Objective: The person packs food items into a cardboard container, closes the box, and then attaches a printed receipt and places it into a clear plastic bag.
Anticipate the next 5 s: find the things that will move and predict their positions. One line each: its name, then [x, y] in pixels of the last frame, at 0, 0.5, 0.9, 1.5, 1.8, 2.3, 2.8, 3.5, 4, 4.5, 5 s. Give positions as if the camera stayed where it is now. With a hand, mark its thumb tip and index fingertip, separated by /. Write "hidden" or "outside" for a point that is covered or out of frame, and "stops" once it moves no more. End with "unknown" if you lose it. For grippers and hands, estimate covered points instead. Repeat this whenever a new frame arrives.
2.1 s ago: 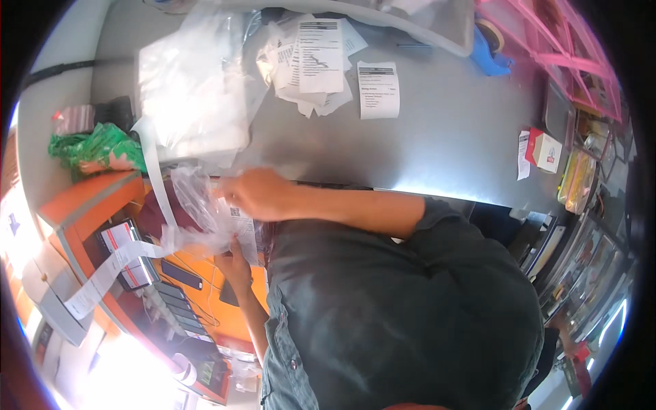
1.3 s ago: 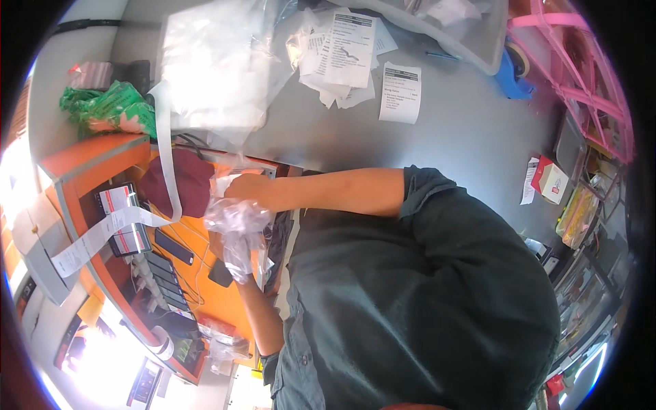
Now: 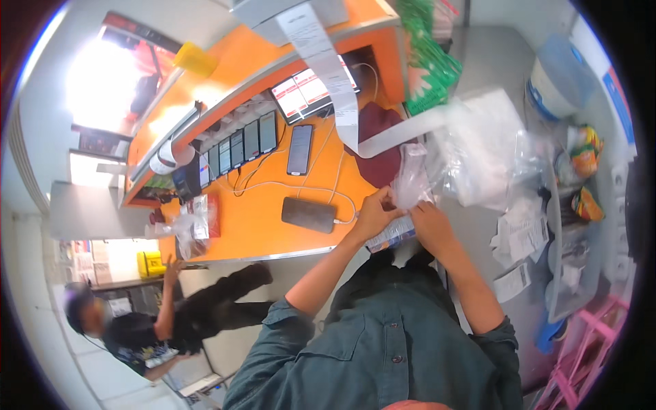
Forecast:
food box with receipt in clear plastic bag: [396, 228] [404, 226] [406, 226] [409, 227] [409, 228] [410, 224] [409, 213] [408, 211] [420, 212] [432, 212] [419, 211]
left hand: [405, 213]/[399, 200] [416, 211]/[405, 202] [413, 209]/[409, 205] [412, 210]/[412, 203] [415, 209]/[413, 205] [417, 212]/[417, 206] [419, 206]/[419, 202] [421, 207]/[421, 202] [433, 206]/[426, 201] [437, 201]/[437, 198] [353, 182]/[352, 174]
right hand: [414, 218]/[413, 214] [419, 211]/[424, 208] [420, 215]/[423, 214] [418, 207]/[420, 204] [424, 206]/[424, 207] [425, 210]/[427, 208] [433, 203]/[433, 203] [433, 206]/[430, 207] [442, 205]/[437, 204] [436, 202]/[438, 207] [435, 198]/[435, 201]

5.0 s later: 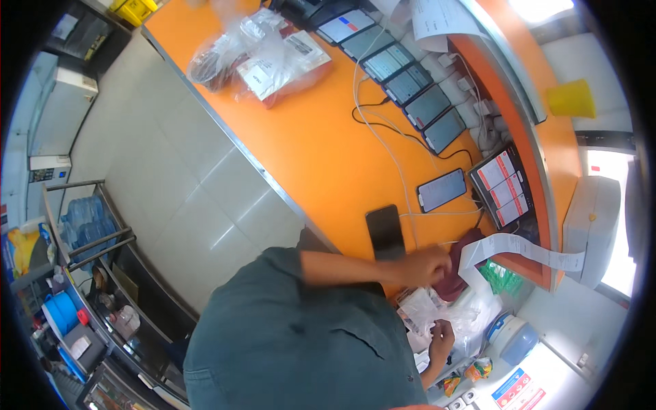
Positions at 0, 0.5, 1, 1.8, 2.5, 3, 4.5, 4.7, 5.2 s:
red food box in knotted clear plastic bag: [283, 65] [293, 60] [311, 69] outside [558, 34] stops
printed paper receipt: [394, 377] [394, 377] [394, 377] [394, 377] [394, 377] [394, 377] [414, 397] hidden hidden
long white label printer strip: [494, 244] [494, 244] [494, 244] [494, 244] [494, 244] [494, 244] [494, 244] [494, 244] [515, 256]
left hand: [440, 277]/[444, 271] [290, 65]/[253, 51] [300, 57]/[302, 45] [315, 183]/[308, 166] [325, 180]/[315, 160] [432, 285]/[440, 276] [446, 330]/[456, 327] [493, 265]/[501, 246] [520, 270]/[534, 254]
right hand: [438, 325]/[435, 323] [448, 299]/[446, 297] [439, 234]/[445, 219] unknown

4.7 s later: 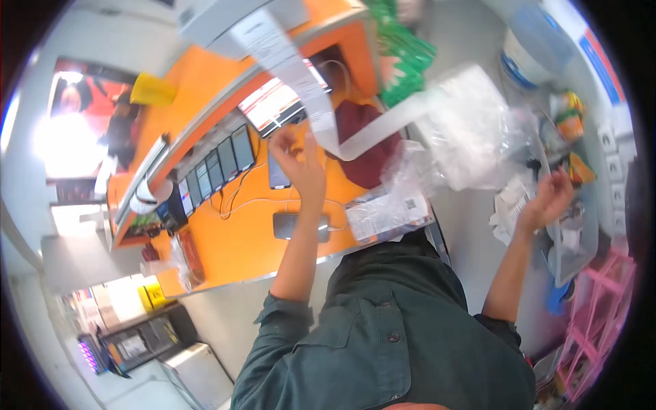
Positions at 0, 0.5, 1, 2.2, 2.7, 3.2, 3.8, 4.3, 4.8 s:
food box with receipt in clear plastic bag: [390, 213] [390, 213] [390, 213] [397, 209] [370, 220] [380, 215] [371, 217] [240, 252] [195, 241]
small printed name sticker: hidden [295, 70] [296, 67] [431, 185] [361, 208] [369, 202] [370, 206] [235, 226] hidden
left hand: [310, 136]/[287, 130] [310, 97]/[299, 73] [303, 102]/[298, 62] [375, 212]/[365, 192] [426, 231]/[429, 215] [382, 256]/[375, 230] [349, 230]/[346, 223] [235, 278]/[228, 277] [223, 251]/[206, 248]
right hand: [547, 176]/[560, 170] [311, 80]/[302, 60] [293, 61]/[289, 45] [435, 184]/[432, 183] [358, 211]/[357, 209] [360, 204]/[354, 191] [403, 216]/[386, 206] [238, 250]/[231, 244] [290, 245]/[287, 240]

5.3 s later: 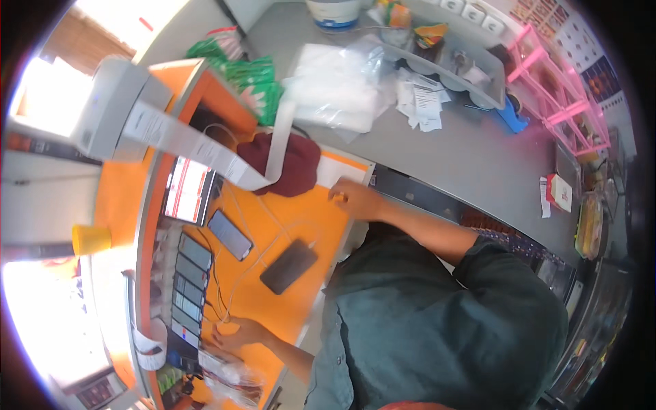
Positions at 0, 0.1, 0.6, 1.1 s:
long white label printer strip: [220, 159] [220, 159] [220, 159] [240, 157]
left hand: [224, 316]/[214, 326] [234, 269]/[221, 274] [219, 164]/[200, 174] [286, 165]/[274, 158]
right hand: [338, 204]/[333, 199] [375, 152]/[373, 147] [417, 117]/[415, 113] [364, 126]/[361, 125]

